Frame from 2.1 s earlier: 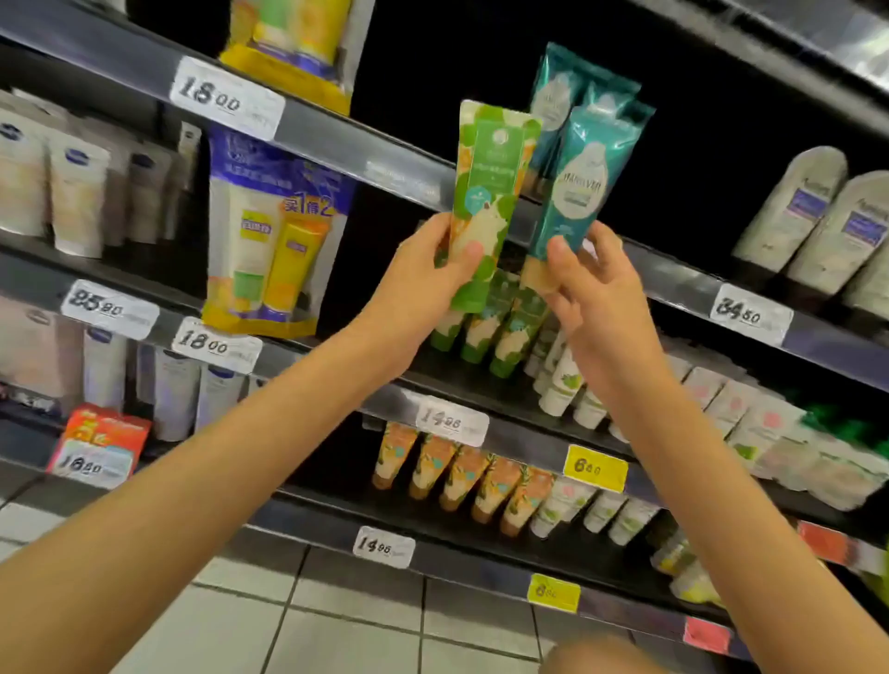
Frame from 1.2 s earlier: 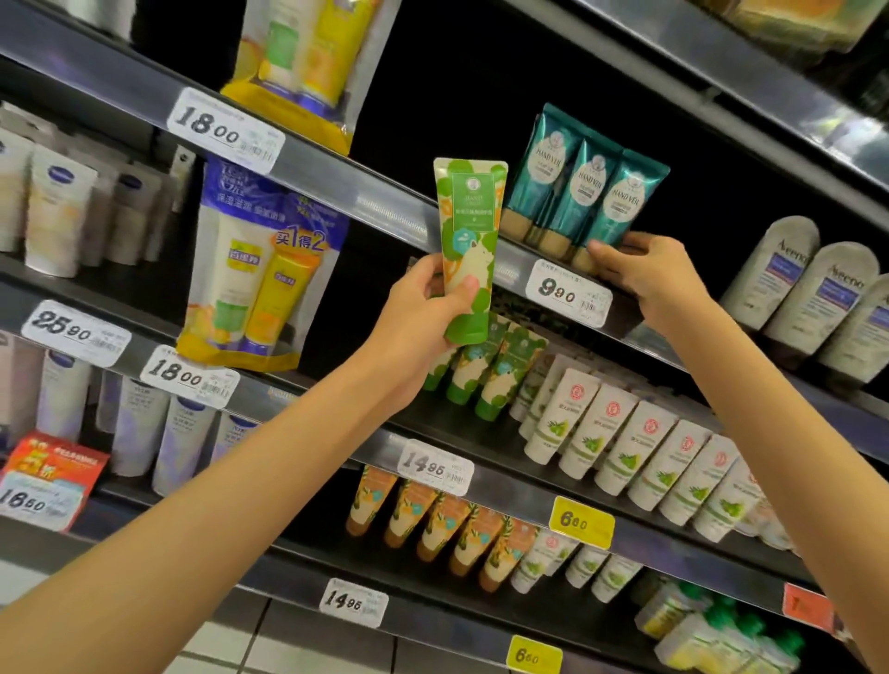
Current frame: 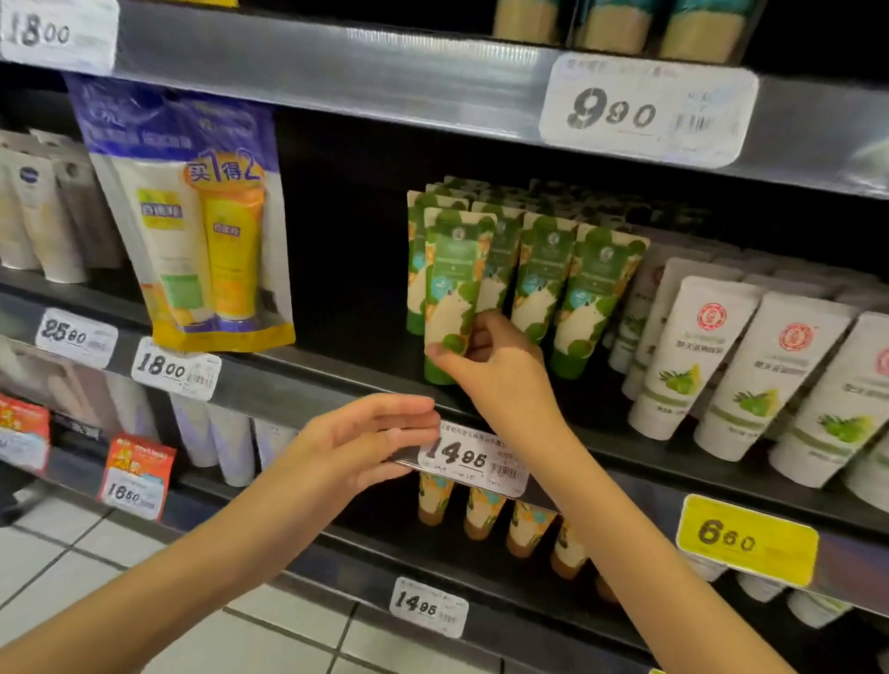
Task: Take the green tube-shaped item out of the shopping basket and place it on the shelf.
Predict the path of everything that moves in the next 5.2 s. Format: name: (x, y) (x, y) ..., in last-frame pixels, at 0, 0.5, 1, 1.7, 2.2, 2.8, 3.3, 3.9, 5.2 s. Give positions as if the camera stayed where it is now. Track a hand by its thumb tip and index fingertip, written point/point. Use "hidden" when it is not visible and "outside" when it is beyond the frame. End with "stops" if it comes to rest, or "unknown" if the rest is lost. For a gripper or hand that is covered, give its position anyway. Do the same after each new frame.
green patterned hand cream tube: (451, 292) (436, 277) (437, 276) (430, 277) hidden hidden hidden hidden (436, 277)
white tube with olive print: hidden hidden hidden hidden outside outside outside outside (845, 580)
left hand: (406, 439)/(437, 405) (405, 411)/(421, 377) (381, 317)/(401, 308) (363, 338)/(387, 317) unknown
right hand: (423, 339)/(445, 330) (409, 328)/(437, 310) (410, 328)/(440, 315) (424, 324)/(458, 309) outside outside outside outside (801, 627)/(744, 561)

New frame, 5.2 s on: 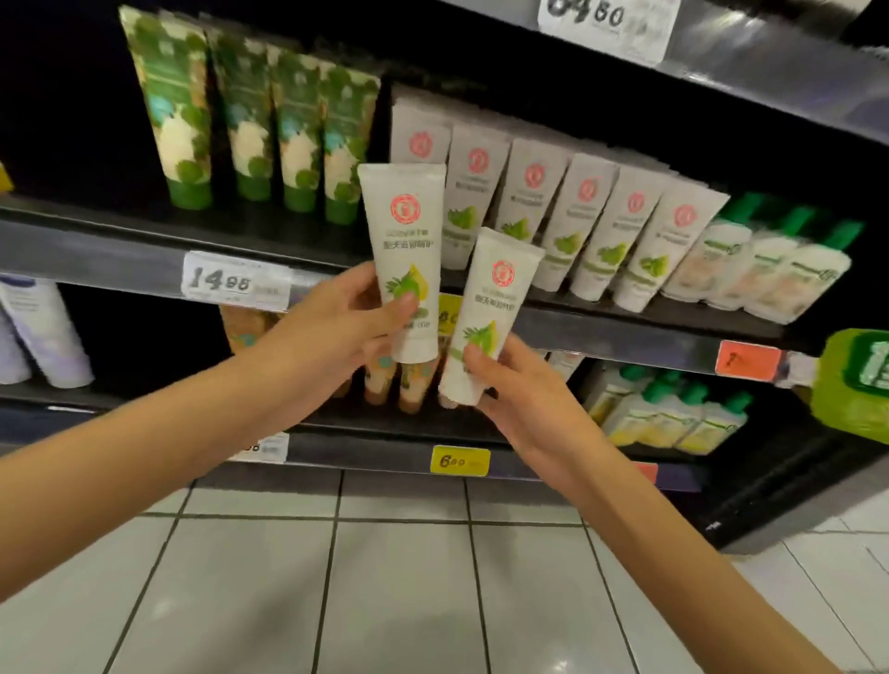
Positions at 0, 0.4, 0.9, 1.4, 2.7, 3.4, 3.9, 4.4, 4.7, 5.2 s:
white tube with olive print: (489, 315) (489, 190) (419, 190) (419, 189) (407, 251) stops
white tube with olive print: (406, 258) (257, 181) (227, 188) (234, 212) (478, 199) (468, 195) hidden hidden hidden hidden
left hand: (422, 299)/(433, 263) (279, 220)/(294, 192) (252, 222)/(264, 188) (256, 245)/(268, 214) (330, 270)/(350, 251) (302, 280)/(313, 260) unknown
right hand: (459, 346)/(444, 324) (453, 230)/(472, 206) (392, 234)/(421, 219) (393, 228)/(426, 221) (435, 250)/(469, 232) (439, 252)/(484, 231) unknown

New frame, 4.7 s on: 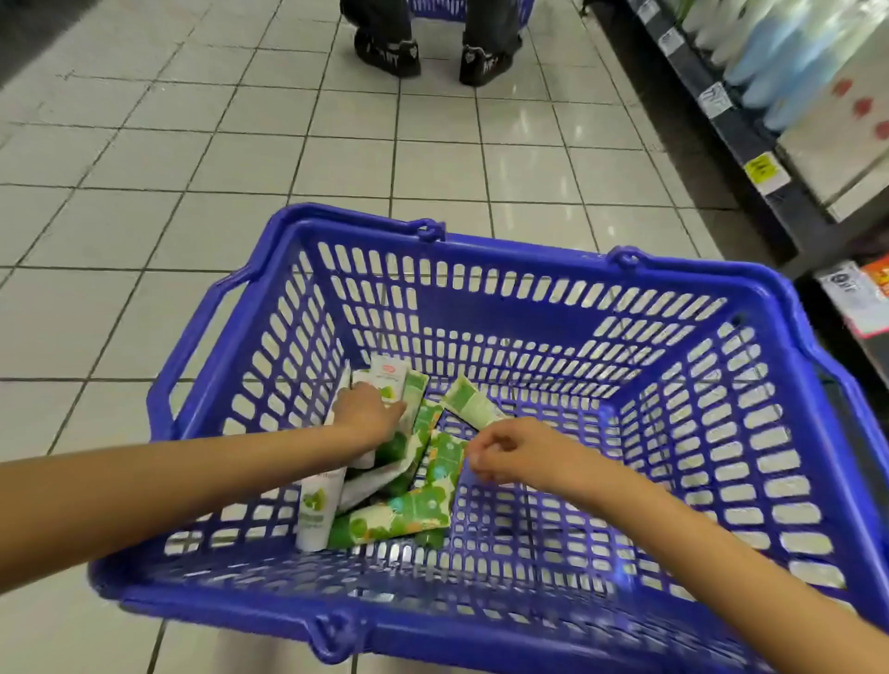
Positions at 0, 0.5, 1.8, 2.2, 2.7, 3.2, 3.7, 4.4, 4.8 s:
white tube with olive print: (378, 477) (362, 485) hidden hidden hidden hidden hidden hidden hidden
white tube with olive print: (361, 403) (369, 313) outside hidden outside hidden hidden hidden hidden
left hand: (396, 404)/(367, 413) (391, 328)/(398, 324) outside unknown
right hand: (469, 459)/(465, 463) (352, 480)/(362, 483) unknown

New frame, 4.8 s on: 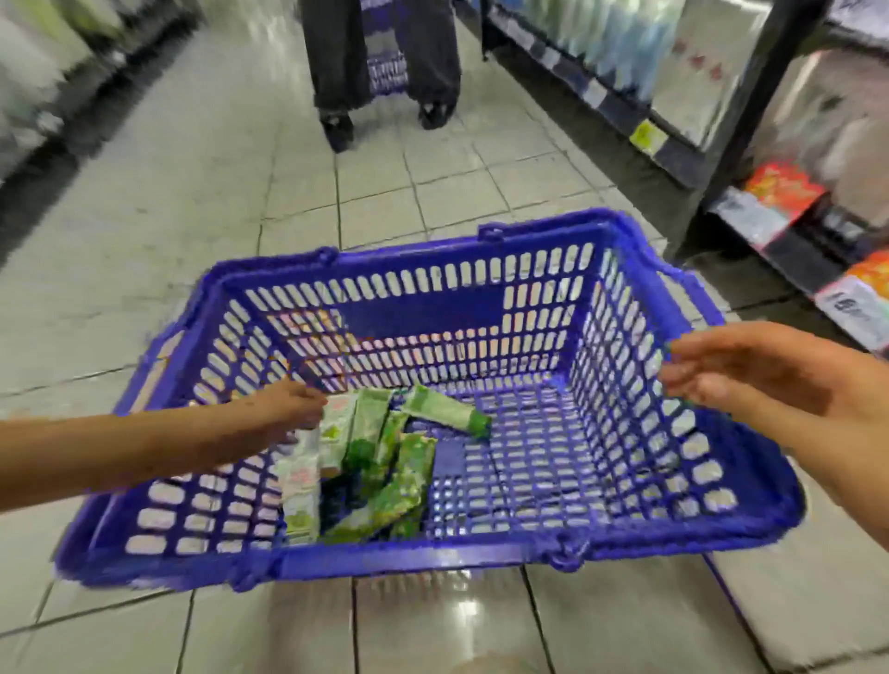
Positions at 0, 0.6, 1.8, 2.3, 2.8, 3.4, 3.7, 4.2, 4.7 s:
white tube with olive print: (335, 432) (335, 432) (373, 406) outside hidden hidden hidden hidden hidden
white tube with olive print: (299, 497) (305, 450) (147, 271) outside hidden hidden hidden hidden hidden
right hand: (691, 363)/(661, 355) (468, 429)/(458, 424) (355, 420)/(363, 422) outside unknown

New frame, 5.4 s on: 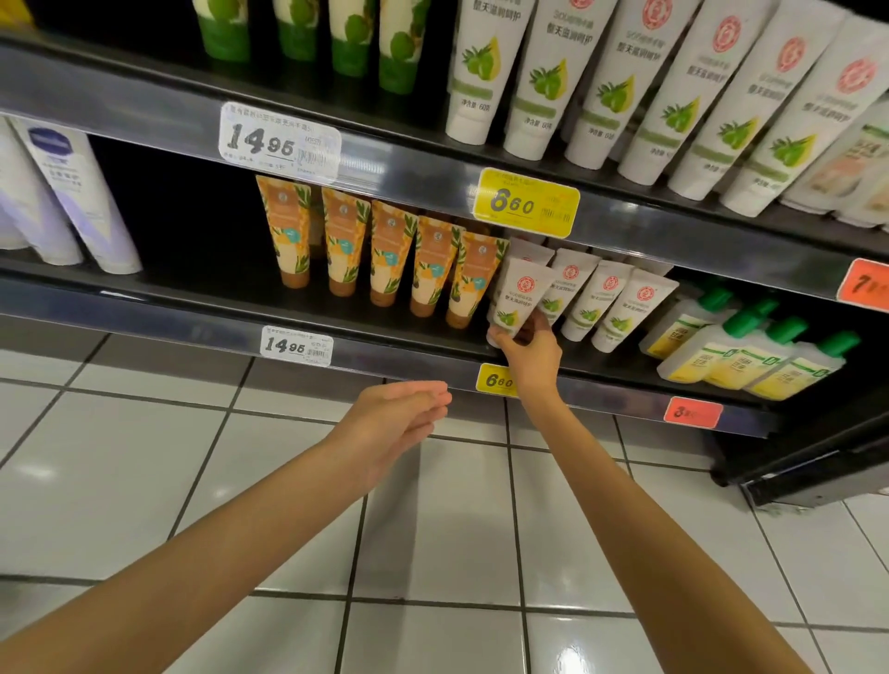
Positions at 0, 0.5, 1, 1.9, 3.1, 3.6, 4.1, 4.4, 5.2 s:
white tube with olive print: (485, 63) (485, 63) (489, 41) (450, 280) (508, 352) (629, 339) (600, 326) stops
white tube with olive print: (551, 76) (551, 76) (557, 56) (510, 294) (567, 308) stops
left hand: (438, 396)/(452, 384) (455, 24)/outside (497, 71)/(458, 51) (454, 291)/(468, 264) (525, 381)/(512, 342) (530, 380)/(543, 362) (525, 287)/(554, 272) (458, 37)/(465, 9) (481, 101)/(461, 77)
right hand: (493, 328)/(517, 312) (593, 171)/(607, 149) (552, 99)/(586, 82) (473, 327)/(498, 272) (525, 390)/(544, 352) (601, 366)/(612, 343) (584, 358)/(595, 336) (637, 323)/(647, 309) (528, 119)/(557, 94)

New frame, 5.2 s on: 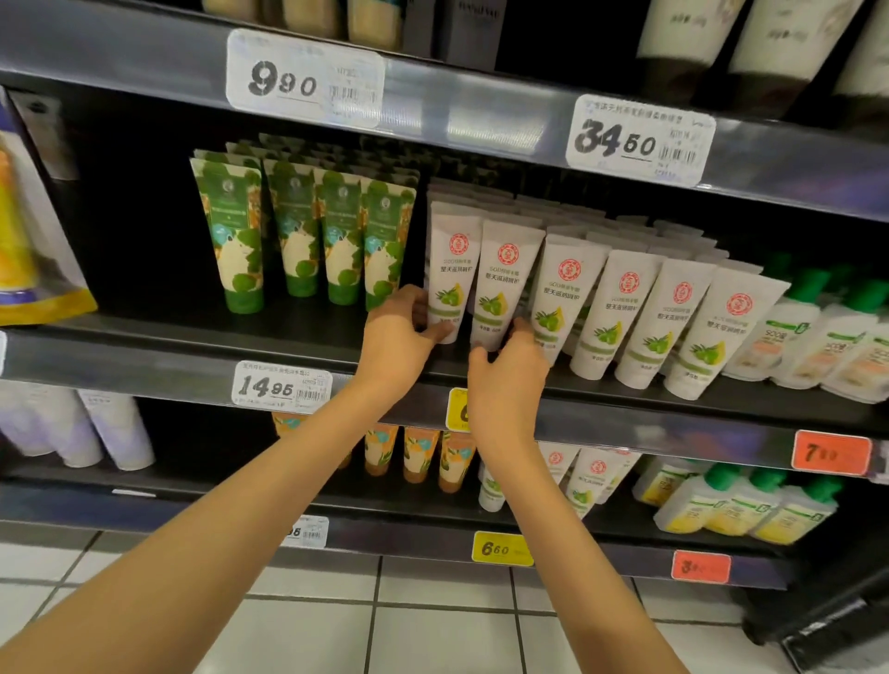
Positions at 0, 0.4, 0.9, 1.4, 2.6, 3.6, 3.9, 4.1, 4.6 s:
left hand: (448, 321)/(431, 302) (440, 320)/(430, 302) (434, 324)/(424, 301) (444, 326)/(432, 298) (445, 323)/(429, 298) (446, 325)/(430, 298) (398, 353)/(383, 320) (261, 401)/(257, 368) unknown
right hand: (487, 338)/(509, 313) (478, 325)/(509, 308) (473, 334)/(512, 314) (489, 327)/(518, 307) (583, 242)/(591, 217) (573, 248)/(579, 223) (502, 304)/(498, 295) (331, 376)/(317, 373) outside

